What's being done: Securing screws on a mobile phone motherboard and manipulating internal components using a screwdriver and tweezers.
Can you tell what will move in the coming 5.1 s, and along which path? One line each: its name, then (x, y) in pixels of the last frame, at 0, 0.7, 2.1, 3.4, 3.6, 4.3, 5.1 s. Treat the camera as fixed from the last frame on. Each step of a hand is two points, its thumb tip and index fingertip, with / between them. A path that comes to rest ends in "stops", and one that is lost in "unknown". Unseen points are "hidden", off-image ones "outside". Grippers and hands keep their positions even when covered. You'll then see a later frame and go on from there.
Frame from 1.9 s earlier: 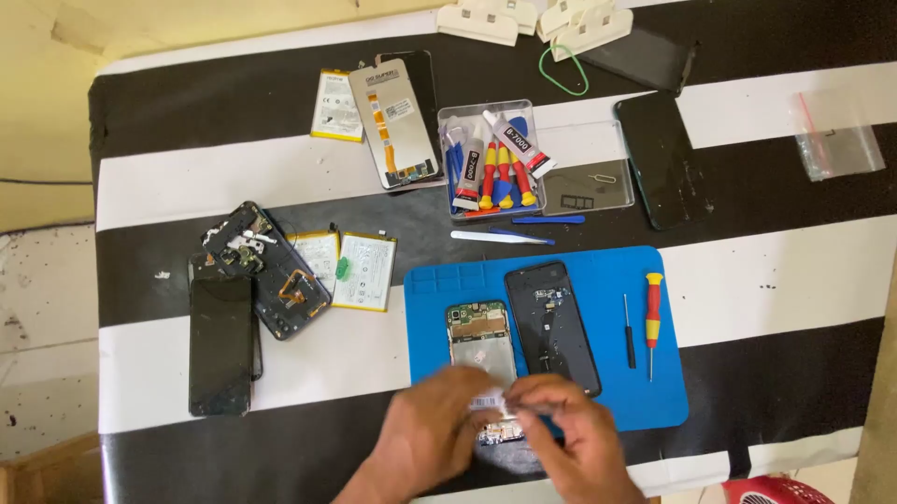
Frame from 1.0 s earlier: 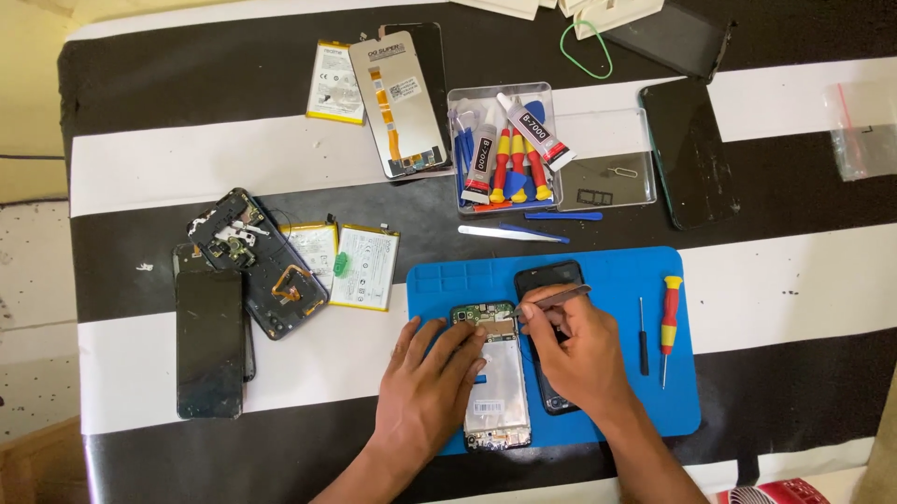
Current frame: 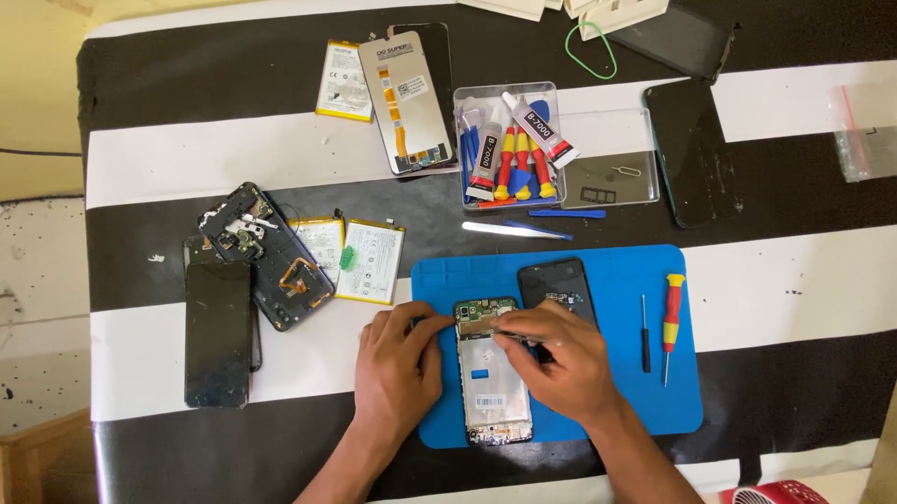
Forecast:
metal tweezers: (526, 337) (504, 334) (671, 342) (637, 344) (638, 344) (631, 327) (491, 267)
left hand: (434, 337)/(446, 319) (464, 345)/(449, 322) (458, 336)/(447, 317) (457, 335)/(449, 316) (456, 335)/(448, 316) (436, 335)/(435, 316) (430, 331)/(433, 314)
right hand: (497, 341)/(503, 323) (478, 337)/(482, 322) (630, 347)/(635, 332) (600, 344)/(615, 331) (602, 342)/(617, 331) (603, 324)/(602, 314) (472, 289)/(483, 264)

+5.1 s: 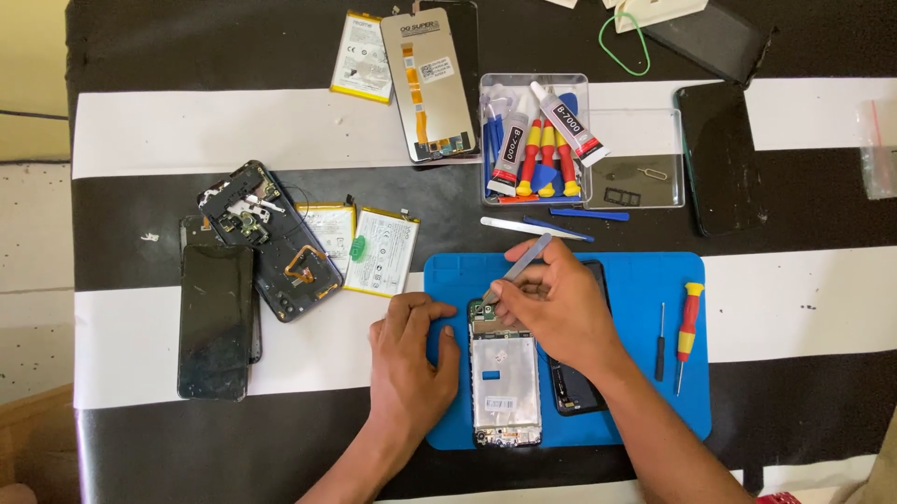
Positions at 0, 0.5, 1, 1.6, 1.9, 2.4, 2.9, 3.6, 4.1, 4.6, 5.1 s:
metal tweezers: (519, 267) (517, 267) (513, 275) (502, 301) (576, 288) (645, 343) (631, 347) stops
red and yellow screwdriver: (687, 335) (687, 335) (687, 335) (687, 335) (687, 335) (687, 335) (667, 301) (499, 295) (498, 296) (505, 291) (507, 290)
left hand: (446, 330)/(449, 312) (447, 330)/(451, 312) (453, 351)/(470, 325) (449, 354)/(473, 329) (455, 352)/(469, 329) (452, 348)/(473, 329) (463, 338)/(462, 320) (473, 329)/(457, 329) stops
right hand: (493, 288)/(505, 263) (491, 286)/(503, 263) (488, 297)/(502, 275) (487, 321)/(490, 293) (542, 312)/(546, 281) (649, 351)/(663, 333) (663, 312)/(714, 245) (500, 311)/(517, 269) (498, 312)/(517, 270) (503, 303)/(529, 254) (505, 303)/(531, 257)

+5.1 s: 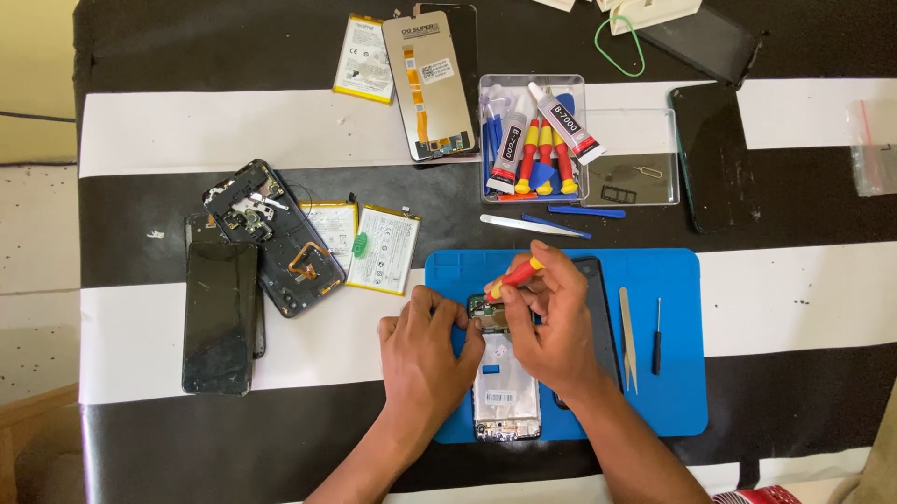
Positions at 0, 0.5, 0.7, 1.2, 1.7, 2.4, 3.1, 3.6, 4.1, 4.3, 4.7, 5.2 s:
red and yellow screwdriver: (507, 283) (510, 284) (516, 285) (519, 286) (519, 278) (522, 270) stops
right hand: (505, 296)/(531, 250) (504, 298)/(534, 252) (511, 295)/(544, 253) (513, 297)/(550, 259) (515, 286)/(557, 239) (516, 276)/(556, 228) (515, 274)/(554, 229) (516, 274)/(556, 228) (515, 273)/(555, 227) (512, 274)/(554, 228) (512, 274)/(556, 229) (515, 277)/(560, 233)

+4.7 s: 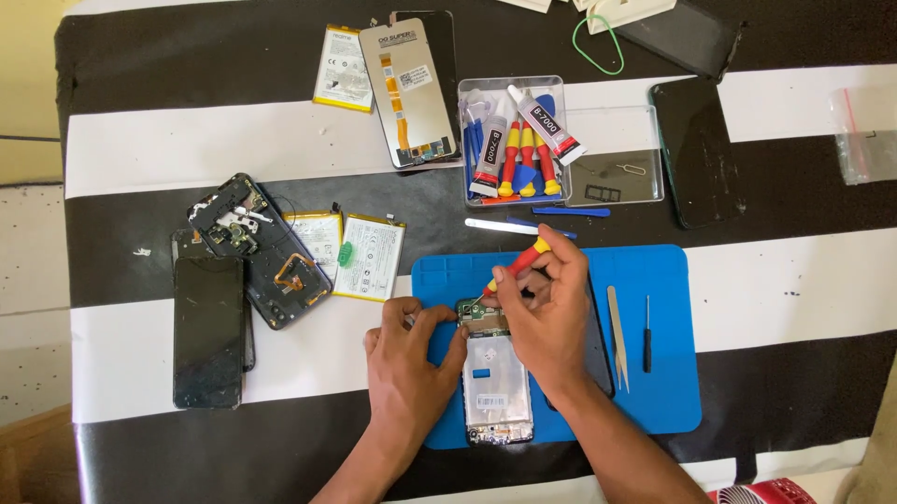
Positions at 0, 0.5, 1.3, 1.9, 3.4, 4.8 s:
red and yellow screwdriver: (509, 274) (509, 276) (524, 273) (529, 272) (507, 277) (505, 285)
right hand: (495, 279)/(537, 232) (498, 282)/(541, 235) (516, 276)/(564, 233) (527, 275)/(568, 229) (497, 287)/(533, 240) (495, 295)/(535, 251)

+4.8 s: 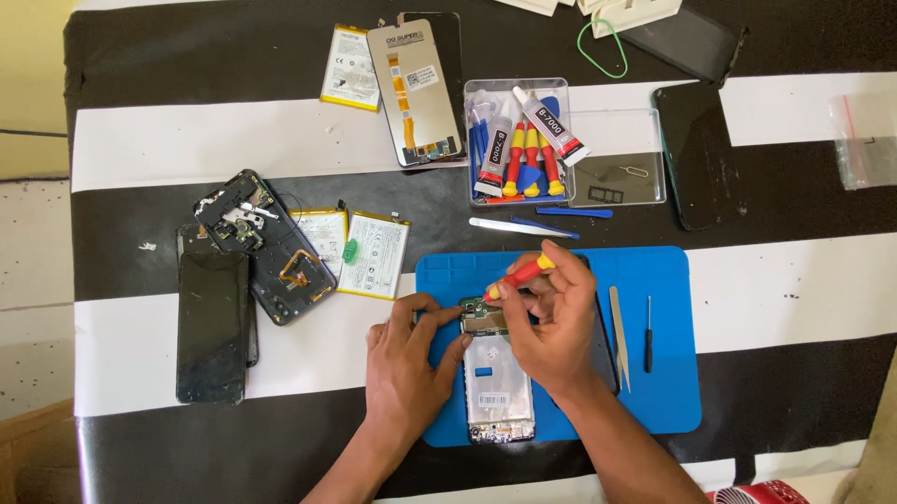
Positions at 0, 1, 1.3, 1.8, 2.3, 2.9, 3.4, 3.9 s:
red and yellow screwdriver: (510, 283) (486, 304) (488, 301) (480, 308) (476, 309) (478, 304) (476, 309) (471, 304)
right hand: (500, 293)/(541, 249) (478, 318)/(481, 290) (482, 315)/(484, 297) (482, 321)/(484, 290) (477, 320)/(475, 300) (481, 321)/(471, 307) (464, 330)/(481, 299) (468, 320)/(458, 298)

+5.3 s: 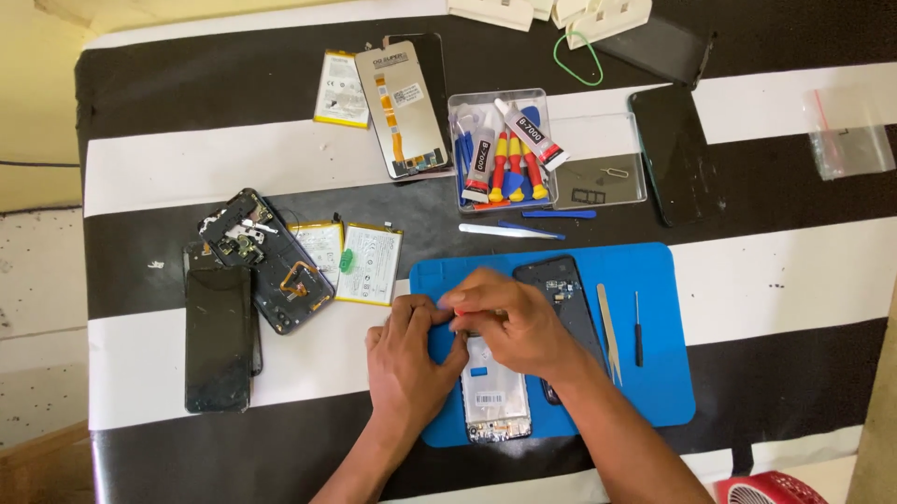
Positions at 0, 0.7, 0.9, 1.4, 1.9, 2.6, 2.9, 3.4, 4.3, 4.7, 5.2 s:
red and yellow screwdriver: (461, 309) (459, 312) (458, 314) (457, 318) (455, 321) (626, 305) (713, 345) (723, 324) (643, 323) (643, 322) (634, 324)
left hand: (459, 334)/(442, 321) (459, 334)/(440, 321) (457, 333)/(441, 317) (457, 335)/(438, 316) (458, 333)/(439, 324) (460, 336)/(446, 318) (462, 335)/(446, 308) (463, 334)/(450, 309) (460, 332)/(448, 308) (460, 333)/(447, 308) (478, 326)/(446, 310)
right hand: (455, 318)/(458, 300) (454, 323)/(455, 304) (455, 321)/(444, 309) (451, 320)/(449, 307) (458, 316)/(460, 305) (618, 309)/(692, 299) (715, 338)/(780, 327) (721, 317)/(789, 306) (629, 328)/(695, 299) (630, 327)/(695, 299) (622, 332)/(680, 302)

